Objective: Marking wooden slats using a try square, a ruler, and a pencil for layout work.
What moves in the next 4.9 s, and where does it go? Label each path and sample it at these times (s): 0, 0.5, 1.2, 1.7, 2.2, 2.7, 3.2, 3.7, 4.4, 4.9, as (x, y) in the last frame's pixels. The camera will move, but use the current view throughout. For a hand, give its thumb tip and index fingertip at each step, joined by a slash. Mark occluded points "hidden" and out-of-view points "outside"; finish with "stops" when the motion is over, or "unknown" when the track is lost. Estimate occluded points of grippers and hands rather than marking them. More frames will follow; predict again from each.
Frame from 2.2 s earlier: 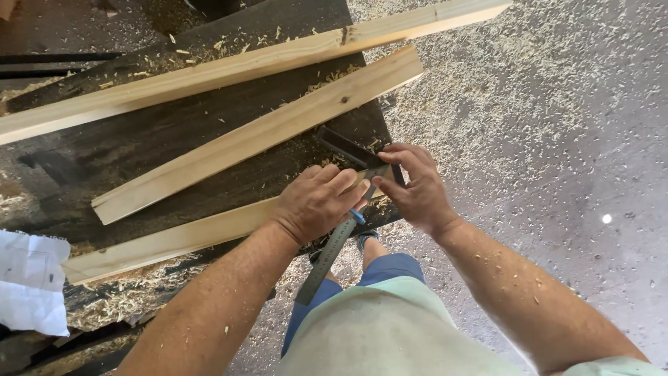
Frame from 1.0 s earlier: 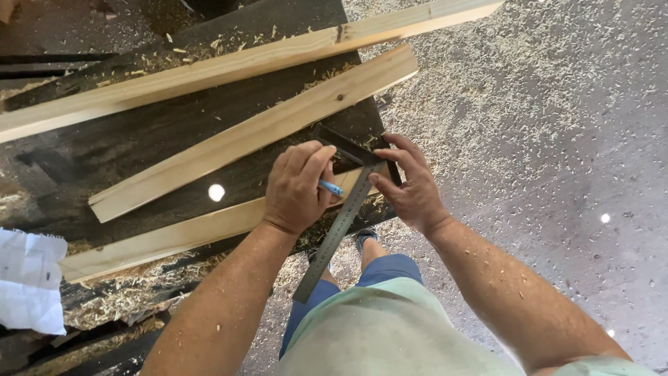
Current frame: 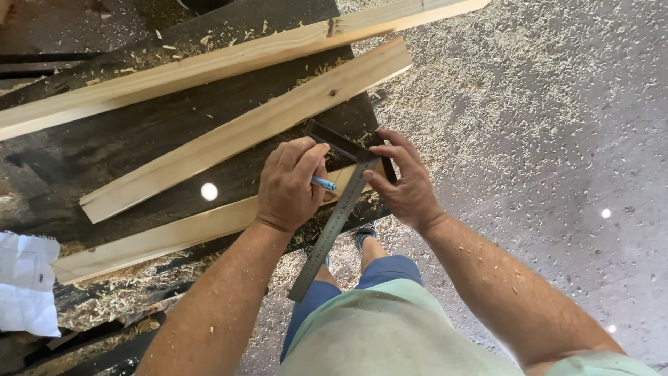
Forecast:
metal try square with black handle: (345, 204) (336, 227) (337, 226) (334, 228) stops
blue and white pencil: (324, 184) (344, 210) (348, 209) (348, 210) (349, 205) (426, 208) (413, 164) (391, 170) stops
left hand: (319, 158)/(328, 145) (358, 194)/(356, 179) (360, 189)/(358, 178) (358, 191)/(354, 181) (352, 203)/(355, 180) (359, 193)/(352, 180) (362, 192)/(353, 180) (360, 191)/(350, 183) (365, 193)/(357, 188) (360, 191)/(358, 186)
right hand: (364, 169)/(370, 147) (366, 169)/(372, 150) (367, 168)/(373, 151) (351, 221)/(360, 191) (344, 209)/(350, 205) (448, 220)/(454, 211) (399, 171)/(393, 155) (379, 183)/(374, 151) stops

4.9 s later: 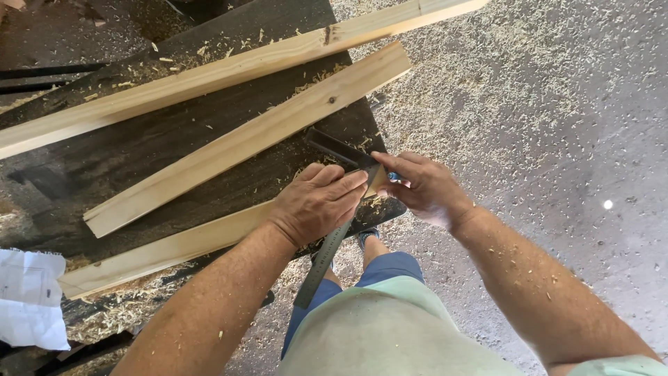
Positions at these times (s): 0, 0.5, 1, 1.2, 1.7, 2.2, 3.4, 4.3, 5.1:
metal try square with black handle: (336, 236) (338, 237) (337, 237) (337, 237) (328, 243) (322, 244) stops
blue and white pencil: (394, 176) (399, 176) (497, 295) (489, 296) (427, 203) (399, 182) (396, 182) (393, 187) (382, 207)
left hand: (362, 197)/(360, 192) (361, 197)/(358, 195) (361, 197)/(365, 189) (360, 195)/(364, 188) (351, 198)/(353, 194) (348, 198)/(346, 198) stops
right hand: (385, 184)/(374, 153) (388, 193)/(378, 156) (485, 286)/(495, 285) (478, 278)/(485, 297) (418, 212)/(415, 204) (395, 186)/(391, 181) (396, 189)/(390, 182) (393, 194)/(386, 185) (379, 212)/(374, 207)

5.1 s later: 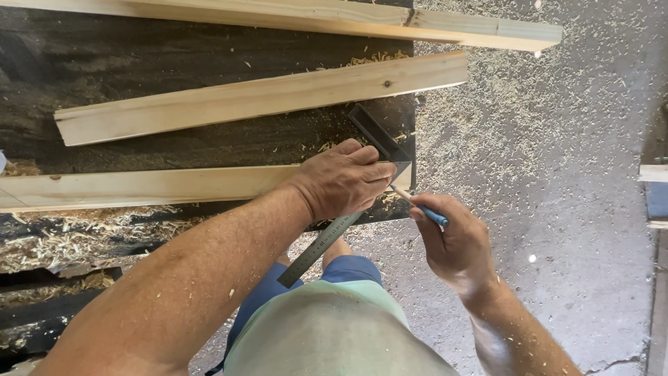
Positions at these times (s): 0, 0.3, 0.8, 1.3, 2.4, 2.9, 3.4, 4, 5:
blue and white pencil: (420, 206) (419, 205) (413, 212) (412, 211) (416, 208) (434, 195) (443, 184) (434, 191) (413, 209)
right hand: (415, 209)/(411, 203) (418, 209)/(412, 202) (408, 219)/(405, 211) (407, 216)/(404, 208) (411, 213)/(407, 207) (435, 204)/(426, 197) (440, 187)/(436, 180) (430, 199)/(425, 190) (408, 214)/(404, 206)

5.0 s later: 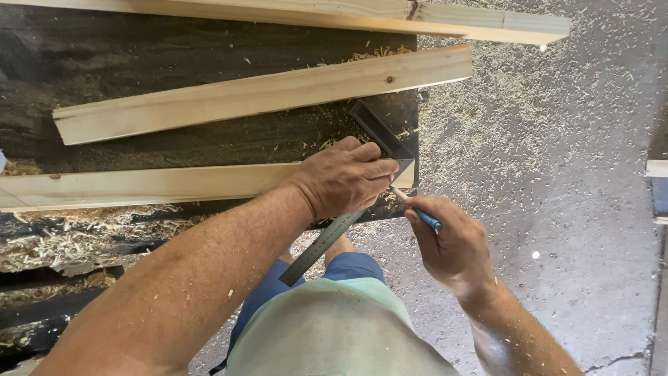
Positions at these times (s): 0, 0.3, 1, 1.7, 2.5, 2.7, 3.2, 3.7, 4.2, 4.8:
metal try square with black handle: (341, 222) (342, 222) (350, 222) (354, 228) (369, 208) (365, 205) (374, 191) (233, 229) (135, 294) (80, 254)
blue and white pencil: (415, 208) (409, 217) (409, 217) (407, 210) (406, 208) (406, 207) (406, 217) (397, 230) (343, 287) (261, 283)
left hand: (381, 182)/(376, 187) (380, 180)/(376, 185) (383, 187)/(389, 180) (397, 187)/(399, 181) (399, 175)/(410, 153) (395, 158)/(401, 147) (366, 144)/(379, 132) (149, 213)/(115, 180) (34, 310)/outside outside
right hand: (410, 213)/(407, 205) (405, 219)/(399, 214) (405, 220)/(401, 192) (404, 217)/(401, 188) (408, 215)/(402, 189) (405, 213)/(400, 190) (405, 228)/(398, 191) (387, 241)/(376, 231) (333, 308)/(309, 274) (251, 309)/(239, 289)

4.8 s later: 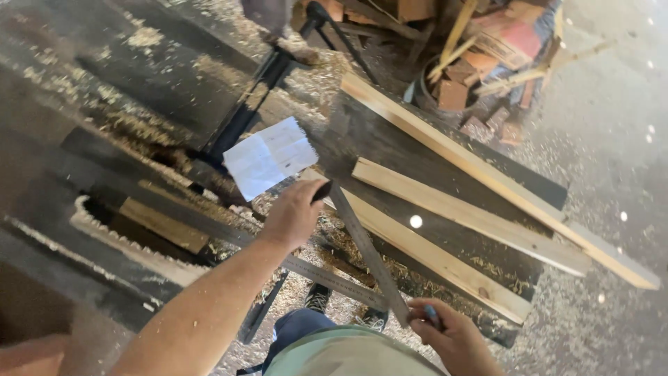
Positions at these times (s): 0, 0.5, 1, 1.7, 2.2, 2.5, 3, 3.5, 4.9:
metal try square with black handle: (355, 230) (338, 221) (325, 219) (303, 185) (327, 194) (337, 205) (349, 203) (358, 187) (323, 187)
blue and white pencil: (431, 314) (418, 321) (423, 329) (429, 319) (454, 335) (493, 342) (515, 330) (511, 314) (500, 228)
left hand: (323, 200)/(324, 180) (316, 188)/(324, 168) (312, 180)/(333, 166) (363, 190)/(375, 194) (376, 187)/(385, 186) (385, 184)/(391, 183) (409, 187)/(390, 175) (355, 208)/(340, 193) (336, 225)/(319, 207)
right hand: (414, 328)/(406, 311) (406, 326)/(402, 316) (414, 332)/(409, 323) (417, 320)/(413, 308) (440, 336)/(437, 323) (479, 343)/(472, 332) (500, 334)/(491, 323) (495, 325)/(491, 309) (492, 241)/(502, 220)

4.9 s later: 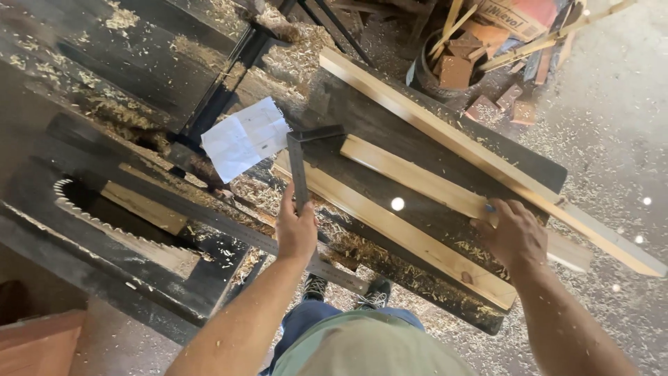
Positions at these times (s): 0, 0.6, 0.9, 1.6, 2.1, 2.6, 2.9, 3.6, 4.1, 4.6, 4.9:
metal try square with black handle: (297, 167) (316, 185) (318, 190) (324, 194) stops
blue and white pencil: (490, 210) (504, 213) (510, 214) (470, 315) (417, 329) (277, 281) (269, 262) (254, 248) (307, 248) (375, 221) (410, 225)
short wooden slat with a knot: (462, 201) (457, 174) (455, 174) (486, 199) stops
long steel ruler: (193, 207) (193, 207) (193, 207) (193, 207) (193, 207) (193, 207) (180, 216) (212, 233) (279, 248) (389, 257) (446, 276)
left hand: (307, 207)/(293, 188) (326, 228)/(306, 197) (326, 236)/(307, 205) (342, 237)/(328, 204) (399, 338)/(394, 330) (277, 294)/(281, 301) (275, 280)/(277, 286) (260, 270)/(272, 270) (310, 270)/(327, 274) (383, 243)/(392, 243) (416, 243)/(418, 244)
right hand: (480, 224)/(491, 201) (497, 220)/(512, 208) (496, 218)/(512, 201) (451, 305)/(451, 288) (409, 340)/(405, 309) (358, 306)/(365, 274) (353, 305)/(350, 304) (416, 372)/outside outside (547, 368)/(534, 358) (549, 342)/(545, 323)

